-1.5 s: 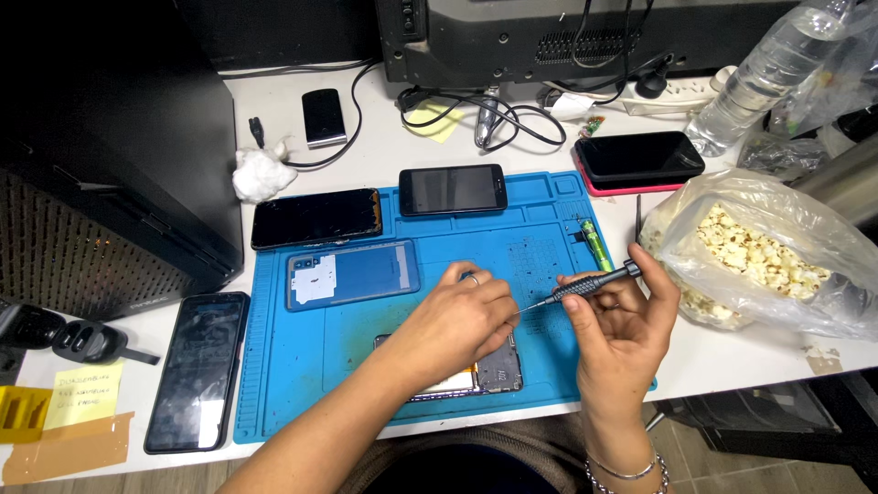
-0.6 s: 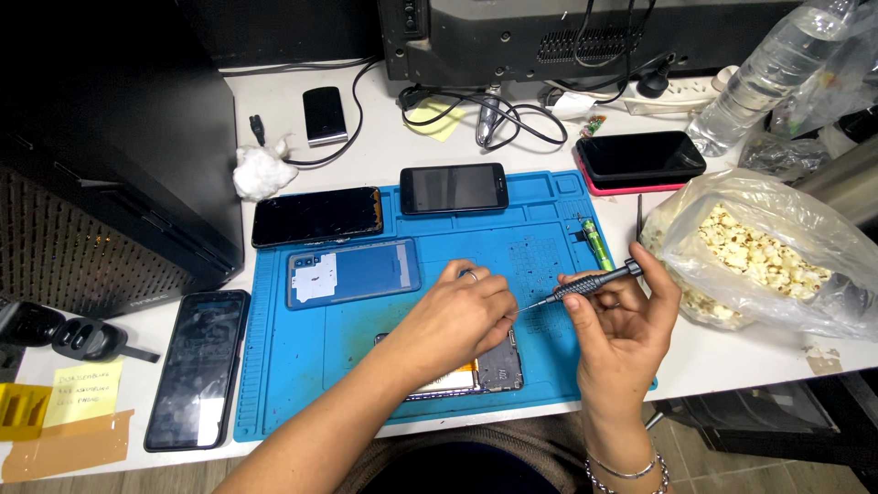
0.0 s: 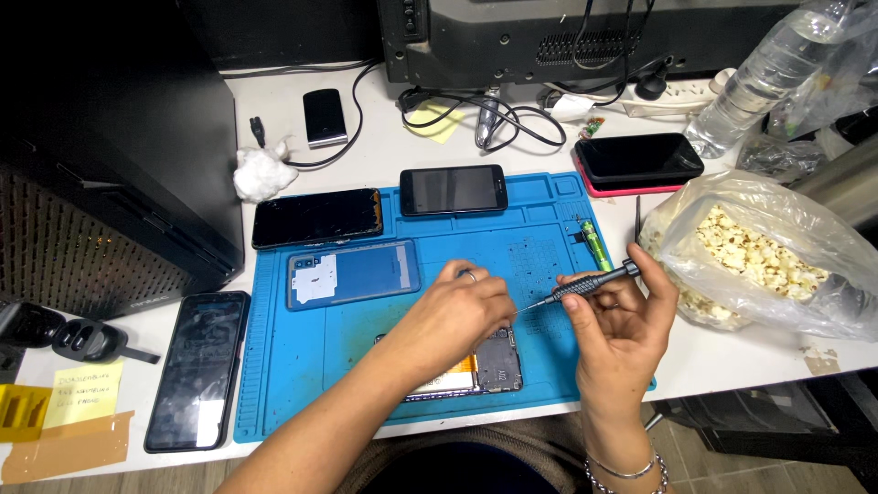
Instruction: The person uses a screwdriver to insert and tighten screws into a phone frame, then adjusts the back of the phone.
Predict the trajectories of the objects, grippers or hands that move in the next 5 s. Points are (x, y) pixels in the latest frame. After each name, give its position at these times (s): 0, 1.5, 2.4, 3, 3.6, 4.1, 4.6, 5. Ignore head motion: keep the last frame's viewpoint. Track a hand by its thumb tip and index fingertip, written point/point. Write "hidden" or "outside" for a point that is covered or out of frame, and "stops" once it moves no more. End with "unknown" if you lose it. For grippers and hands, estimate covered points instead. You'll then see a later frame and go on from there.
dark metal precision screwdriver: (583, 285) (548, 290) (526, 300) (531, 297) (530, 301) (534, 296) (554, 291) (570, 290)
left hand: (508, 322)/(500, 326) (509, 390)/(508, 354) (509, 389)/(507, 355) (508, 390)/(506, 354) (508, 389)/(505, 355) (507, 391)/(505, 355) (506, 391)/(503, 357) (474, 347)/(479, 323)
right hand: (566, 295)/(631, 251) (537, 304)/(569, 256) (530, 309)/(529, 267) (542, 307)/(546, 260) (534, 308)/(545, 266) (527, 309)/(549, 267) (529, 307)/(566, 254) (552, 299)/(604, 255)

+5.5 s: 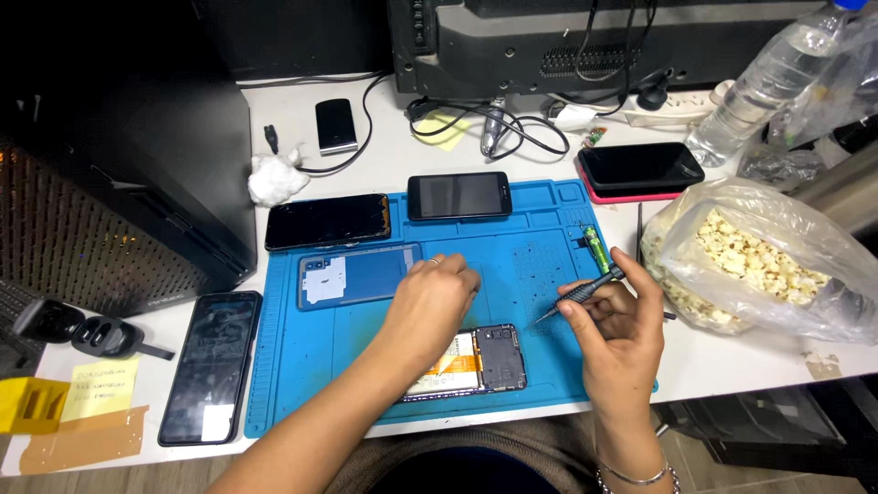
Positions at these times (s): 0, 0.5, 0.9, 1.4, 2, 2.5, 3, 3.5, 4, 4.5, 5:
dark metal precision screwdriver: (580, 294) (583, 294) (583, 295) (580, 296) (584, 298) (581, 299) (558, 320) stops
left hand: (464, 290)/(462, 302) (472, 311)/(471, 310) (462, 384)/(463, 386) (485, 381)/(482, 383) (495, 376)/(491, 379) (488, 382)/(495, 380) (472, 375)/(493, 374) (493, 378)/(484, 384) (496, 384)/(488, 388) (489, 379)/(484, 391) (483, 375)/(485, 391)
right hand: (564, 303)/(614, 256) (566, 300)/(616, 255) (566, 303)/(616, 258) (566, 302)/(618, 257) (567, 304)/(619, 259) (564, 307)/(615, 259) (547, 332)/(591, 282) stops

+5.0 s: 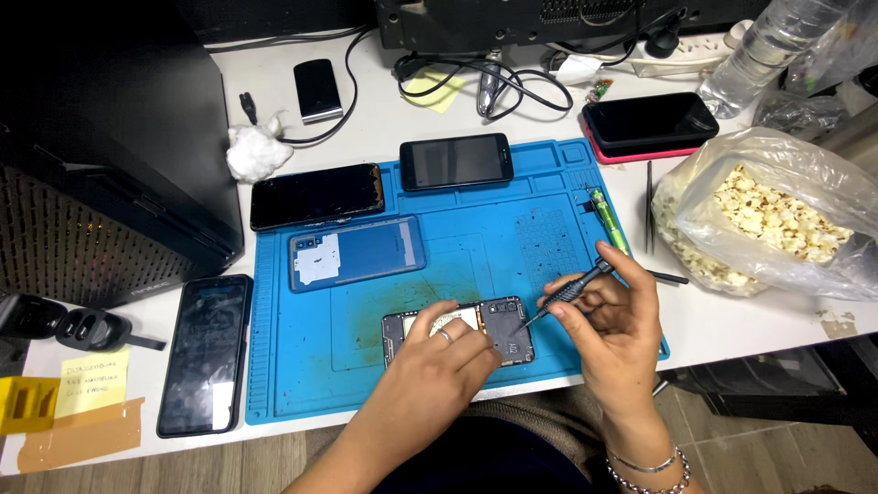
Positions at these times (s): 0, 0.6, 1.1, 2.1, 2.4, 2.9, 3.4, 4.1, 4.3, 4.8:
dark metal precision screwdriver: (567, 292) (566, 293) (545, 309) (528, 318) (513, 344) (510, 346) (513, 341) (506, 341) (515, 340) (503, 349)
left hand: (486, 350)/(488, 366) (488, 359)/(493, 365) (485, 364)/(486, 358) (482, 369)/(483, 359) (483, 372)/(484, 363) (481, 371)/(482, 362) stops
right hand: (554, 306)/(598, 248) (554, 307)/(598, 249) (532, 326)/(574, 266) (514, 333)/(541, 274) (507, 362)/(522, 313) (523, 353)/(518, 326) (532, 359)/(544, 313) (517, 353)/(530, 313) (515, 360)/(537, 319) (520, 357)/(522, 325)

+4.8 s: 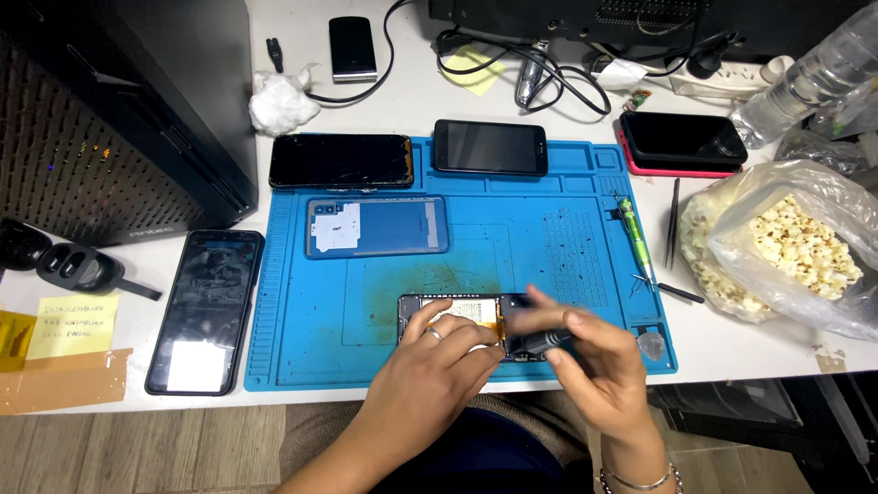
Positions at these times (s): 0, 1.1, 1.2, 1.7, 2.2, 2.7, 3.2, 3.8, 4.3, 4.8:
dark metal precision screwdriver: (540, 342) (542, 339) (543, 337) (540, 339) (548, 330) (608, 298) (624, 297) (648, 300) stops
left hand: (498, 362)/(502, 356) (497, 362)/(501, 356) (497, 362)/(501, 356) (499, 364)/(501, 357) (499, 363)/(502, 354) (504, 362)/(504, 355) (510, 256)/(496, 267) (463, 209)/(473, 200) (527, 272)/(526, 276) (242, 181)/(354, 265)
right hand: (554, 353)/(570, 320) (538, 352)/(568, 320) (541, 355)/(577, 314) (544, 352)/(566, 318) (527, 353)/(568, 305) (605, 309)/(668, 256) (613, 310)/(678, 260) (638, 311)/(710, 266) (632, 305)/(702, 264) (633, 305)/(705, 268)

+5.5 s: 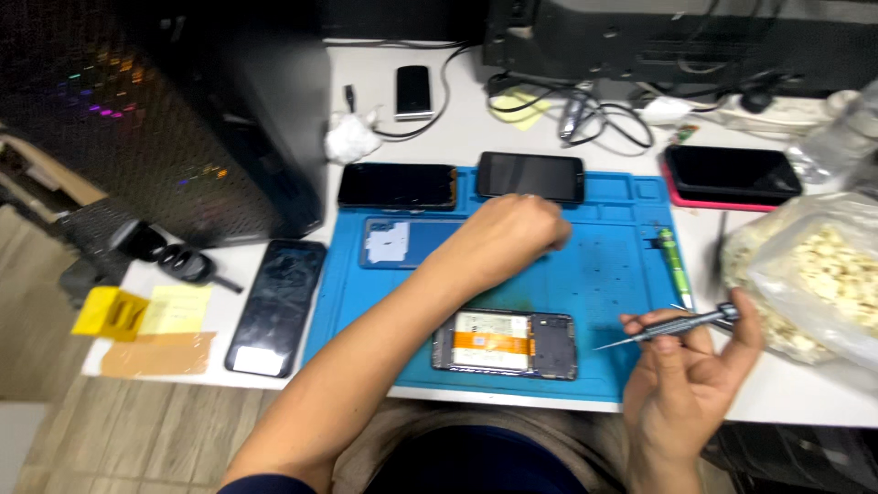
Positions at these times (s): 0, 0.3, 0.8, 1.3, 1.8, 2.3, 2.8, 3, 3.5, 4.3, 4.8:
dark metal precision screwdriver: (671, 327) (667, 328) (674, 327) (739, 328) stops
left hand: (538, 249)/(542, 248) (518, 252)/(520, 256) (522, 259)/(528, 263) (537, 266)/(544, 265) (569, 357)/(568, 360) (585, 366)/(580, 371) (583, 370)/(580, 372) (582, 370)/(580, 374) (576, 368)/(588, 369) (575, 378)/(586, 377) (574, 379)/(584, 378)
right hand: (662, 332)/(740, 296) (663, 337)/(736, 296) (665, 334)/(740, 295) (721, 330)/(823, 315) (728, 331)/(820, 313) (726, 332)/(820, 313) (728, 333)/(822, 314) (727, 333)/(821, 314) stops

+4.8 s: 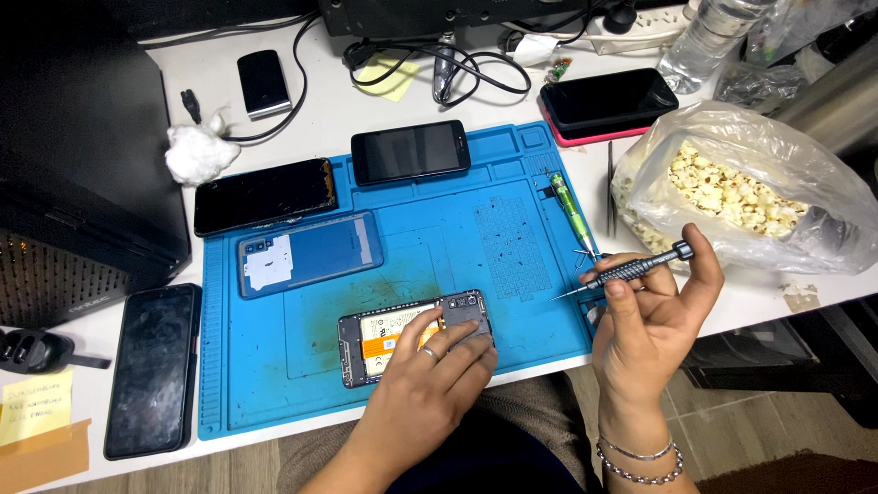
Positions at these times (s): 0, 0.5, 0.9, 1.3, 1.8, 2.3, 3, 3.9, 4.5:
dark metal precision screwdriver: (628, 270) (627, 270) (602, 275) (529, 315) (516, 327) (508, 329) (503, 335) stops
left hand: (481, 363)/(493, 358) (480, 362)/(492, 357) (489, 381)/(493, 357) (487, 388)/(492, 356) (485, 384)/(488, 357) (484, 383)/(486, 358) (472, 385)/(483, 360) stops
right hand: (614, 278)/(690, 233) (611, 278)/(688, 234) (582, 287)/(657, 236) (518, 331)/(546, 278) (520, 345)/(529, 296) (512, 352)/(519, 307) (515, 355)/(531, 313) (512, 355)/(522, 329) (498, 353)/(528, 313)

